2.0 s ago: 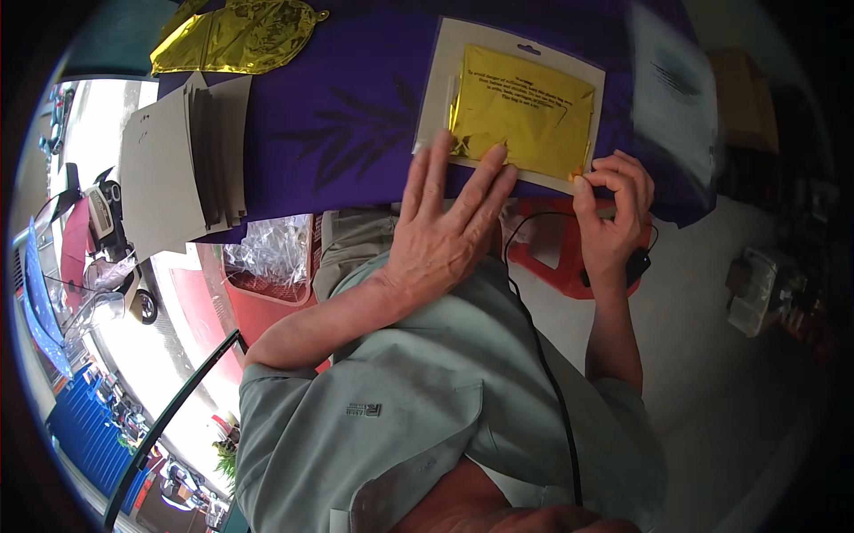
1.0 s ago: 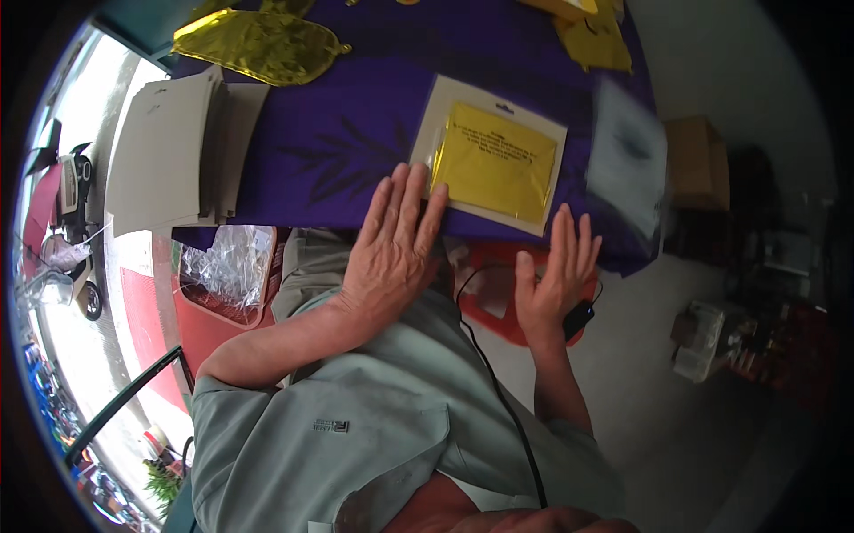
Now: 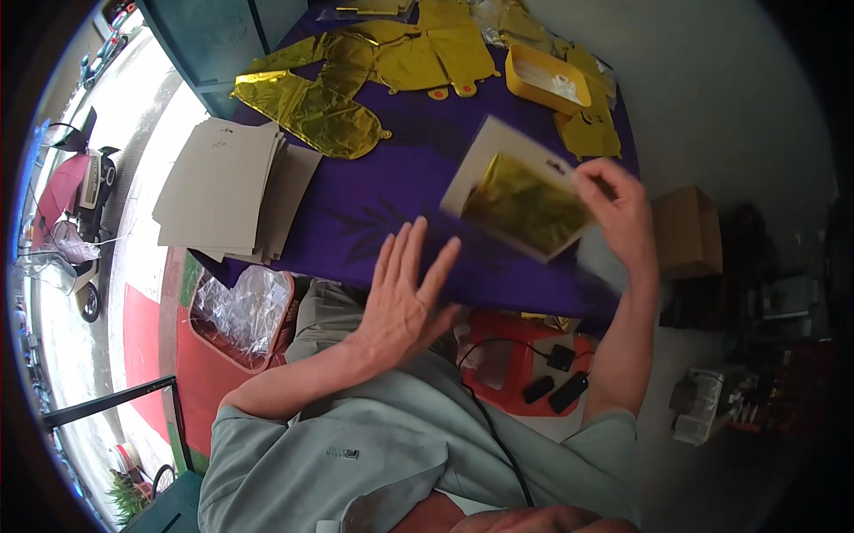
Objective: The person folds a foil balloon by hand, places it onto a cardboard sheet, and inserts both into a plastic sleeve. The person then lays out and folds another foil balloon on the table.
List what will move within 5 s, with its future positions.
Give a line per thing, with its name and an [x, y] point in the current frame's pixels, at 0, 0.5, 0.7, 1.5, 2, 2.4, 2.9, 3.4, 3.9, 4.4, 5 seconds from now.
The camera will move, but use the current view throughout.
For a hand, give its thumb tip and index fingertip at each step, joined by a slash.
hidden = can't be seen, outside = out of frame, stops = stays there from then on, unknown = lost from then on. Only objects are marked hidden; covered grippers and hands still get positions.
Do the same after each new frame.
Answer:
packaged gold foil balloon on cardboard in a plastic sleeve: [520, 191] [539, 158] [523, 184] [546, 220] [547, 214] [521, 197] [545, 233] [580, 264] [647, 361] hidden hidden
left hand: [446, 307]/[455, 241] [438, 267]/[431, 203] [453, 215]/[441, 180] [502, 199]/[500, 206] [495, 203]/[496, 218] [473, 200]/[473, 209] [513, 225]/[513, 232] [524, 246]/[522, 245] [485, 221]/[488, 223] [514, 252]/[520, 243] [587, 335]/[601, 313]
right hand: [570, 180]/[572, 185] [581, 166]/[581, 165] [588, 176]/[573, 175] [562, 278]/[555, 265] [575, 269]/[566, 261] [559, 266]/[548, 261] [576, 308]/[565, 304] [599, 334]/[598, 317] [632, 388]/[628, 387] [648, 348]/[649, 344] [582, 230]/[573, 215]

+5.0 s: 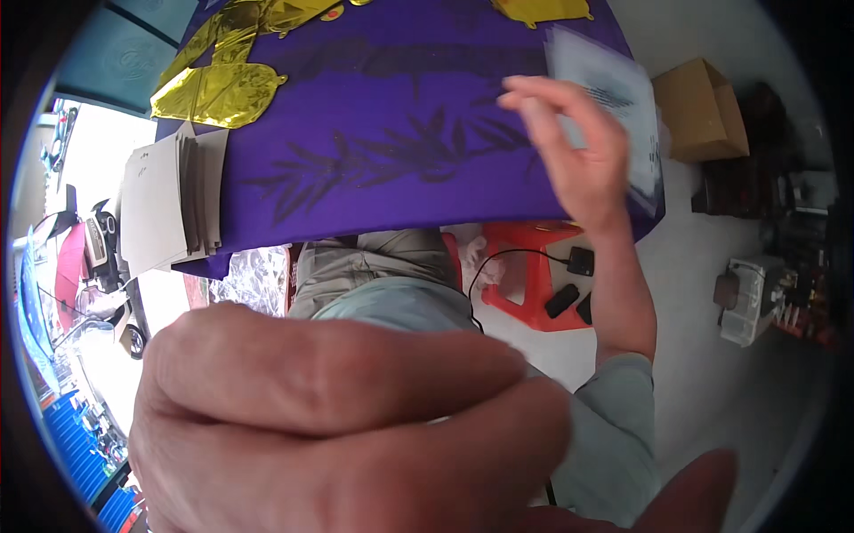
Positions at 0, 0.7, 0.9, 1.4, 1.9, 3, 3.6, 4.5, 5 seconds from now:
gold foil letter A balloon: [220, 85] [220, 85] [220, 85] [220, 85] [220, 85] [207, 74] [206, 54] outside outside
left hand: [521, 271]/[536, 233] [338, 343]/[299, 287] [334, 352]/[286, 290] [378, 399]/[324, 328] [340, 470]/[180, 426] [250, 109]/[243, 107] [255, 100]/[236, 82] [254, 58]/[241, 17] [249, 60]/[212, 31]
right hand: [533, 104]/[514, 86] [242, 113]/[243, 109] [248, 112]/[249, 109] [242, 128]/[242, 126] [244, 131]/[243, 125] [246, 60]/[260, 54] [246, 26]/[260, 26] outside unknown

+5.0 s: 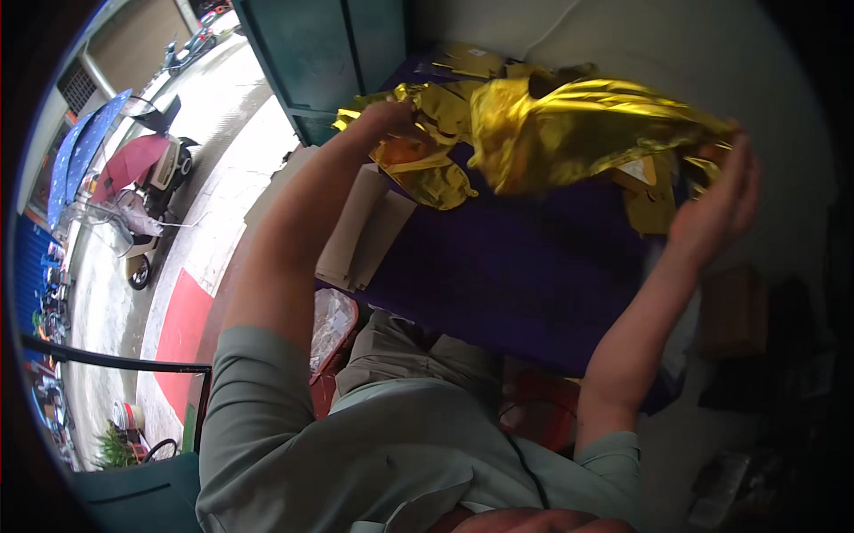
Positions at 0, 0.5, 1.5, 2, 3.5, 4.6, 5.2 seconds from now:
gold foil letter A balloon: [587, 127] [555, 217] [524, 277] [542, 270] [530, 266] stops
left hand: [434, 148]/[411, 95] [496, 195]/[473, 183] [500, 283]/[505, 236] [522, 256]/[523, 216] [561, 402]/[599, 389] [576, 371]/[606, 357] [503, 171]/[504, 137]
right hand: [741, 146]/[731, 128] [655, 287]/[649, 274] [600, 235]/[604, 237] [620, 271]/[616, 267] [521, 155]/[519, 152] [504, 144]/[511, 140] [512, 134]/[517, 140]

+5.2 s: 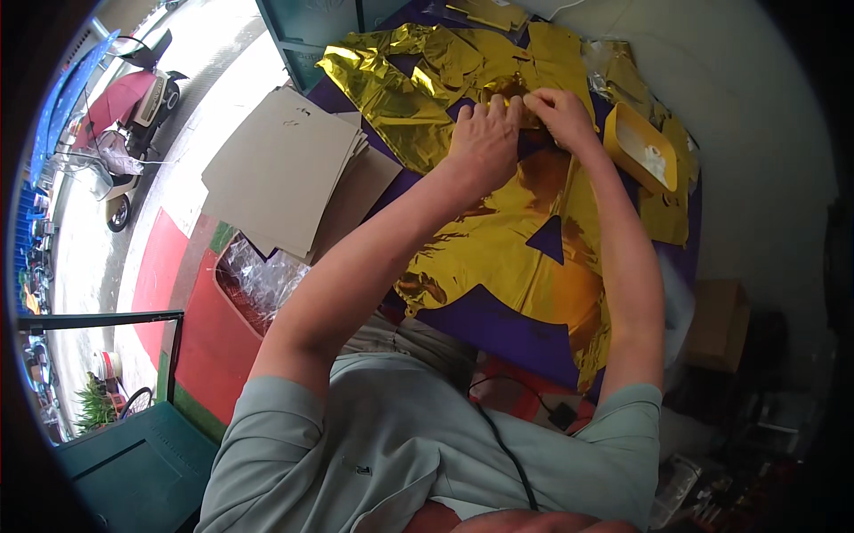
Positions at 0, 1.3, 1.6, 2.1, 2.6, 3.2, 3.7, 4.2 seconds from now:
gold foil balloon with red valve dot: [496, 77] [628, 62] [715, 47] [692, 199] [535, 277] [561, 274] [536, 264] [531, 264]
left hand: [507, 137]/[514, 99] [545, 121]/[530, 94] [546, 122]/[527, 92] [569, 129]/[541, 123] [552, 204]/[549, 212] [520, 278]/[510, 280] [472, 274]/[453, 264] [457, 276]/[444, 261]
right hand: [523, 97]/[528, 103] [679, 46]/[678, 47] [765, 61]/[764, 59] [676, 224]/[678, 204] [593, 257]/[587, 231] [607, 201]/[605, 174] [581, 222]/[581, 206] [578, 219]/[580, 203]

